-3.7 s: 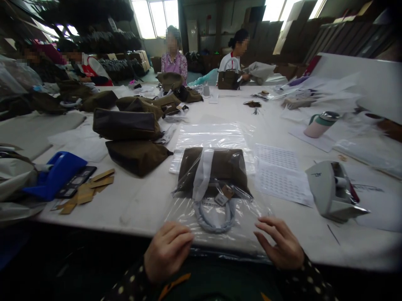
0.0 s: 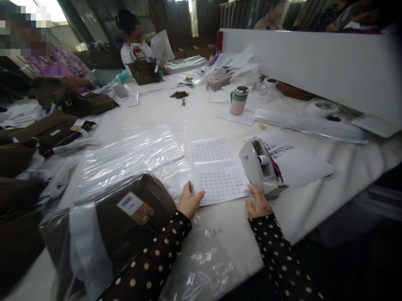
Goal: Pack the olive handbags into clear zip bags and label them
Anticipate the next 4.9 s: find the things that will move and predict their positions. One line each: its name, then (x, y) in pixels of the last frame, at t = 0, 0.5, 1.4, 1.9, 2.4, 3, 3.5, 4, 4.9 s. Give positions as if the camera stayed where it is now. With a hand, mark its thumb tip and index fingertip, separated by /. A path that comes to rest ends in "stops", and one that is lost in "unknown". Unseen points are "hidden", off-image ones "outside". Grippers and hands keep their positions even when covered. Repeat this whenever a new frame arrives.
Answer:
olive handbag in clear zip bag: (113, 234) (113, 234) (113, 234) (113, 234) (113, 234) (113, 234) (98, 255) (106, 245) (75, 261)
white sheet of label stickers: (220, 181) (218, 194) (215, 192) (217, 190) (218, 200) (189, 221) stops
small white sticker: hidden hidden hidden (233, 214) (213, 216) (121, 287) (21, 253) (37, 243) (40, 243)
left hand: (202, 191)/(190, 181) (193, 212)/(192, 189) (238, 226)/(232, 217) (234, 218)/(236, 217) (210, 221)/(212, 218) outside/(112, 300) outside (15, 279)/(34, 263) outside
right hand: (250, 199)/(249, 186) (248, 220)/(245, 210) (237, 212)/(237, 214) (235, 216)/(234, 216) (233, 226)/(230, 224) outside/(127, 286) (7, 261)/(43, 252) (40, 226)/(55, 236) outside

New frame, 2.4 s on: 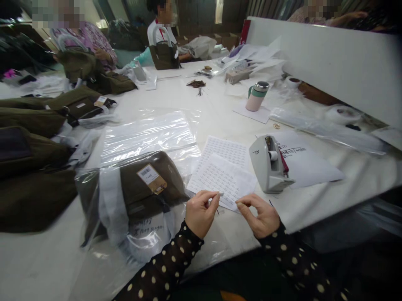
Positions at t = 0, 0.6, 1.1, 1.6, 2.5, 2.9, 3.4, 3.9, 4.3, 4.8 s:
olive handbag in clear zip bag: (132, 194) (132, 194) (120, 210) (125, 204) (104, 209) (130, 196) (131, 179) (155, 188) (119, 219) (31, 288)
white sheet of label stickers: (226, 182) outside stops
small white sticker: (221, 194) (147, 227) (67, 194) (74, 191) (76, 191) (100, 181) hidden hidden hidden hidden
left hand: (218, 197)/(220, 195) (143, 247)/(143, 232) (39, 279)/(42, 266) (59, 213)/(72, 205) outside unknown
right hand: (238, 203)/(235, 202) (148, 241)/(150, 229) (58, 197)/(81, 196) (75, 178)/(87, 188) (61, 292)/outside (86, 279)/(86, 272) unknown

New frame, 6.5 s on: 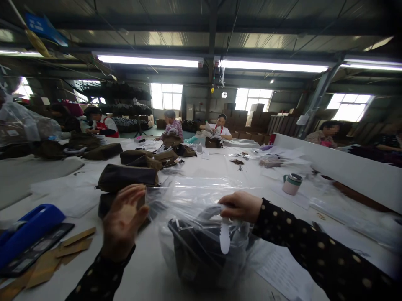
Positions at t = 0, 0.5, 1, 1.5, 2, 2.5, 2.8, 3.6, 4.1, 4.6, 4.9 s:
olive handbag in clear zip bag: (207, 247) (215, 244) (209, 240) (210, 247) (208, 247) (209, 246) (210, 241) (210, 242) (209, 199) (208, 229) (208, 229)
left hand: (149, 215)/(141, 198) (203, 281)/(203, 295) (136, 193)/(137, 185) (142, 205)/(149, 207) (114, 227)/(118, 233) (133, 207)/(130, 209) (135, 191)/(133, 179) (156, 175)/(158, 179) (154, 207)/(157, 212) outside (164, 284)/(169, 283)
right hand: (220, 214)/(217, 210) (221, 209)/(218, 205) (312, 198)/(307, 197) (217, 223)/(223, 216) (221, 206)/(223, 204) (220, 201)/(221, 202) (260, 204)/(252, 187) (269, 181)/(269, 183) (266, 198)/(265, 202) outside/(239, 272) outside

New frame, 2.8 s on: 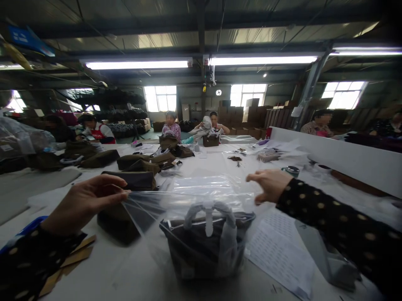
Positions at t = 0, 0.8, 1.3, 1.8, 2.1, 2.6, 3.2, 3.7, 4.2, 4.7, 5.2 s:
olive handbag in clear zip bag: (206, 241) (207, 241) (205, 199) (207, 228) (207, 229) (210, 238) (208, 231) (206, 231) (208, 228) (209, 232) (207, 237)
left hand: (126, 197)/(124, 185) (148, 180)/(152, 183) (148, 212)/(153, 216) outside (164, 287)/(169, 286) (198, 246)/(198, 247) (209, 259)/(206, 240) (209, 258)/(203, 239) (207, 259)/(202, 239) (206, 259)/(200, 239) (203, 262)/(198, 243)
right hand: (255, 200)/(247, 184) (263, 176)/(263, 179) (261, 194)/(261, 197) outside/(238, 270) outside outside (342, 278)/(340, 277) (352, 252)/(354, 266) (361, 258)/(362, 257) (368, 285)/(387, 290) (278, 259)/(276, 246)

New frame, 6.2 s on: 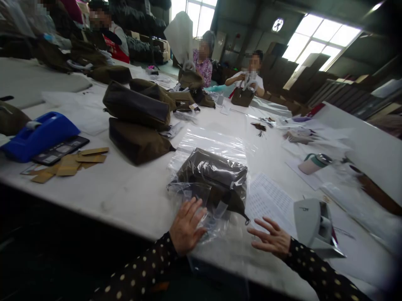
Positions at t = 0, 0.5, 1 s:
olive handbag in clear zip bag: (210, 184) (213, 187) (212, 192)
left hand: (203, 233)/(208, 216) (196, 260)/(204, 256) (171, 237)/(177, 237)
right hand: (261, 232)/(250, 242) (249, 232)/(245, 231) (242, 228)/(244, 226)

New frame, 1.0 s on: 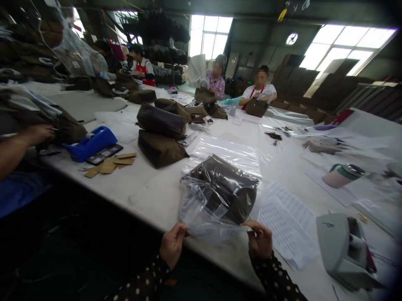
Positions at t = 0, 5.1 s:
left hand: (184, 228)/(189, 230) (190, 104)/(188, 104)

